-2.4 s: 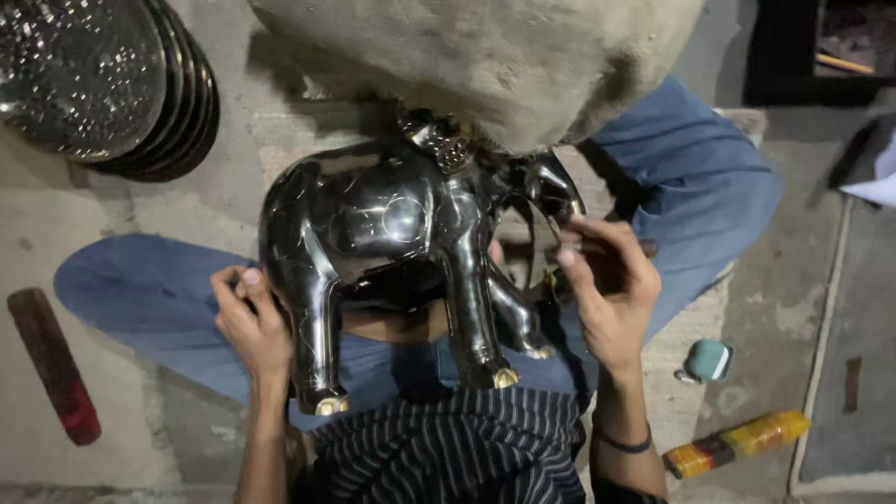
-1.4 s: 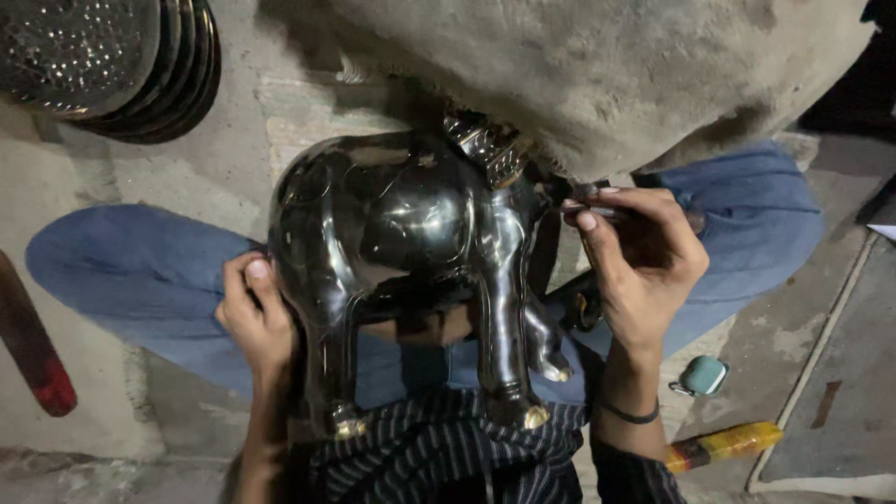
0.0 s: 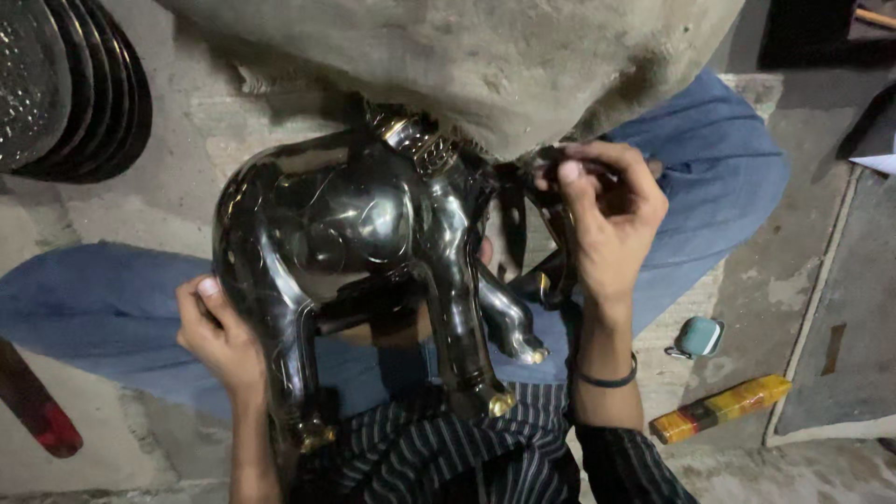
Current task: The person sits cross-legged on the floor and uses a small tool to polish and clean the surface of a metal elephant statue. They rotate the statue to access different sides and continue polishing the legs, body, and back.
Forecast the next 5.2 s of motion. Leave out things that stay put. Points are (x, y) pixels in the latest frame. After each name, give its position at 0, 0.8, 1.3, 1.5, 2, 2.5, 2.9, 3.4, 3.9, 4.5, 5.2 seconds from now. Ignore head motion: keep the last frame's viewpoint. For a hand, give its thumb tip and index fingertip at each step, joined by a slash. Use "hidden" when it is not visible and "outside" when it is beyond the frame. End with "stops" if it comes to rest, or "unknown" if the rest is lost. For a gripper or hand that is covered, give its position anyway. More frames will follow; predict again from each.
small dark-handled metal tool: (599, 168) (550, 182) (547, 169) (645, 209) (788, 272) (759, 278) (773, 281) (641, 232) (550, 214) (523, 163) (551, 193)
left hand: (207, 281)/(219, 285) (192, 289)/(210, 292) (207, 275)/(221, 279) (211, 275)/(227, 279) (211, 279)/(222, 281) (222, 276)/(230, 278) (227, 277)/(236, 281) (224, 276)/(235, 278) (215, 274)/(231, 278) (207, 271)/(221, 276) (210, 285)/(224, 288)
right hand: (569, 165)/(572, 154) (514, 185)/(524, 165) (546, 152)/(536, 147) (662, 180)/(659, 170) (799, 267)/(838, 267) (752, 253)/(770, 244) (833, 272)/(815, 255) (620, 241)/(670, 211) (529, 222)/(559, 192) (494, 176)/(514, 157) (517, 207)/(530, 177)

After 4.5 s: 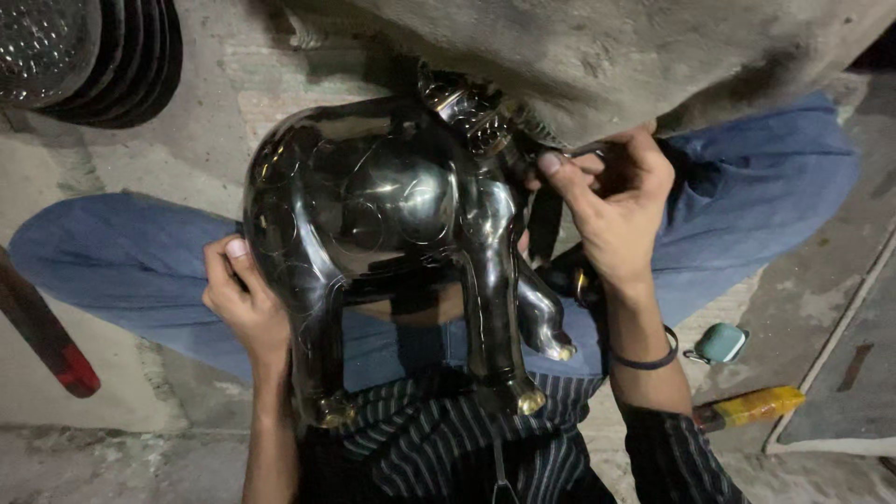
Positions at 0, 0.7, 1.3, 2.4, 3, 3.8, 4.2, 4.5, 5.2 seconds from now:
black and gold metal elephant statue: (431, 217) (432, 224) (430, 224) (434, 257) (421, 231) (463, 244) (433, 225) stops
small dark-handled metal tool: (588, 150) (617, 187) (747, 243) (678, 250) (664, 297) (646, 352) (764, 332) (724, 305) (689, 242)
left hand: (233, 239)/(246, 244) (236, 254)/(249, 258) (238, 262)/(251, 268) (238, 261)/(241, 261) (221, 239)/(241, 262) (275, 145)/(264, 137) (274, 154)/(273, 147) (272, 155)/(283, 173) (272, 161)/(283, 177)
right hand: (553, 162)/(578, 142) (577, 199)/(596, 168) (683, 241)/(690, 232) (643, 252)/(669, 229) (618, 231)/(636, 233) (616, 353)/(639, 324) (730, 314)/(715, 288) (761, 323)/(660, 271) (640, 258)/(716, 217)

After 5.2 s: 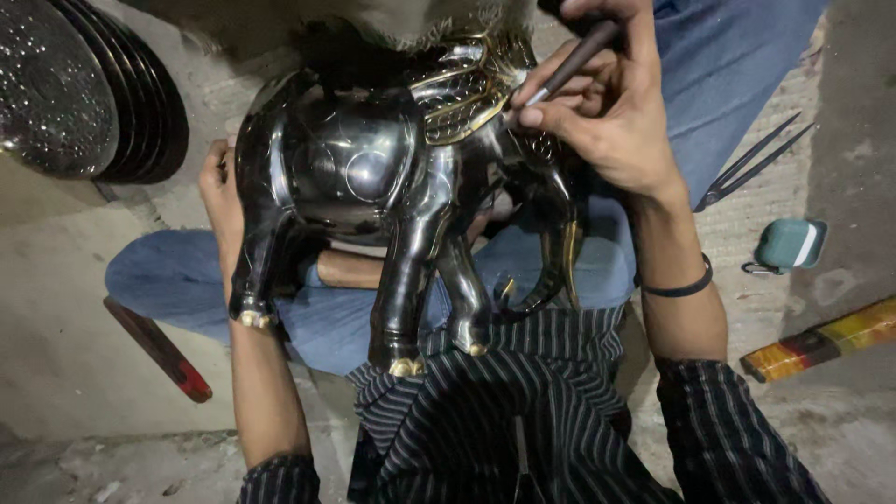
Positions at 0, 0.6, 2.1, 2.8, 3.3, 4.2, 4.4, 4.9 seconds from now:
small dark-handled metal tool: (567, 70) (540, 151) (602, 129) (536, 143) (535, 147) (546, 162) (545, 148) (522, 142)
right hand: (528, 108)/(579, 29) (504, 171)/(525, 143) (572, 132)/(619, 99) (511, 157)/(529, 128) (504, 159)/(521, 126) (543, 167)/(557, 147) (518, 152)/(548, 114) (489, 151)/(524, 93)

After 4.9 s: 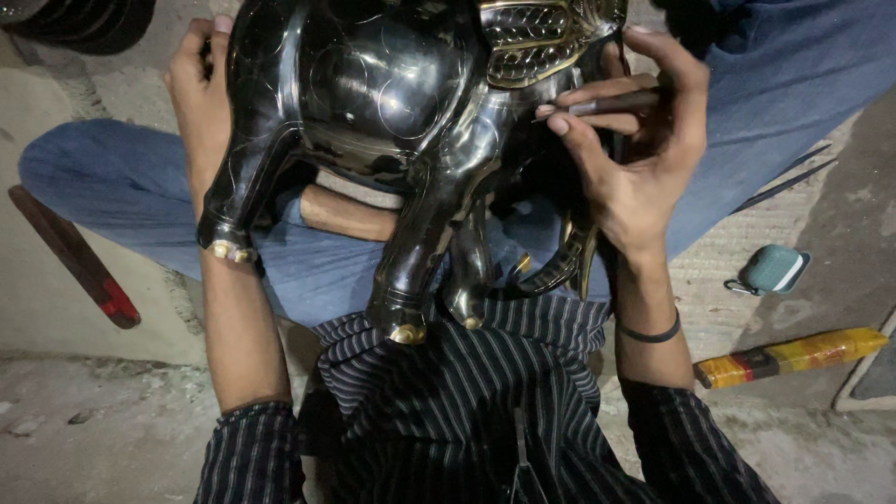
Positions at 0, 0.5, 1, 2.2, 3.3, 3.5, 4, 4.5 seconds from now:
small dark-handled metal tool: (605, 105) (613, 106) (611, 109) (603, 70) (599, 105) (615, 102) (606, 117) (607, 115)
left hand: (223, 20)/(238, 50) (221, 21)/(237, 48) (220, 19)/(236, 49) (211, 24)/(226, 27) (223, 29)/(249, 52) stops
right hand: (559, 108)/(631, 46) (561, 113)/(581, 81) (561, 118)/(584, 97) (548, 89)/(563, 62) (557, 105)/(631, 36) (564, 112)/(614, 72) (552, 120)/(580, 90) (551, 121)/(567, 116)

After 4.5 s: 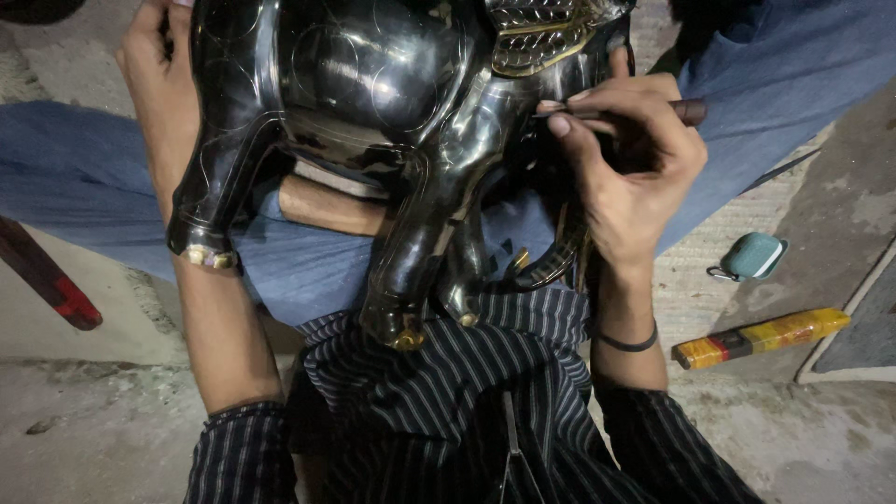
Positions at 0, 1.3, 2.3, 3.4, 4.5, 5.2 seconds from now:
black and gold metal elephant statue: (417, 95) (417, 101) (416, 101) (422, 92) (463, 120) (462, 126)
small dark-handled metal tool: (620, 112) (620, 115) (620, 121) hidden (649, 191) (774, 103)
left hand: (177, 3)/(212, 31) (171, 4)/(212, 35) (172, 13)/(220, 48) outside/(233, 23) (217, 103)/(255, 150) (252, 131)/(261, 143)
right hand: (560, 116)/(578, 111) (555, 114)/(572, 110) (556, 130)/(570, 127) (469, 296)/(501, 260) (566, 243)/(570, 261) (685, 118)/outside

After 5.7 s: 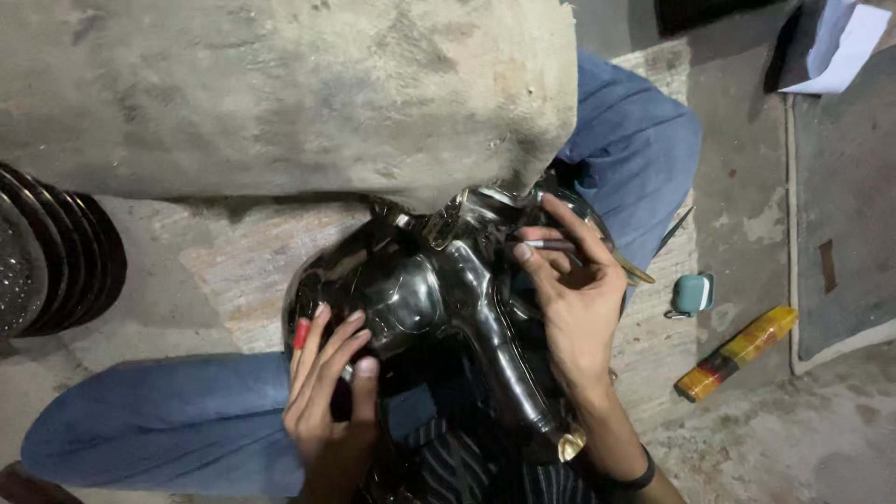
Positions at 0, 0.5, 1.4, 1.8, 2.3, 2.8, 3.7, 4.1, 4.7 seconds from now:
small dark-handled metal tool: (563, 245) (544, 240) (543, 245) (542, 245) (539, 247) (539, 248) (540, 246) (538, 242) (541, 237)
left hand: (366, 358)/(365, 338) (358, 351)/(360, 334) (357, 357)/(359, 348) (355, 356)/(357, 349) stops
right hand: (521, 251)/(547, 201) (502, 246)/(515, 230) (497, 243)/(504, 242) (494, 248)/(502, 244) (499, 252)/(500, 242) (500, 252)/(499, 242) (504, 249)/(514, 236) (496, 245)/(500, 238) (499, 250)/(504, 244)

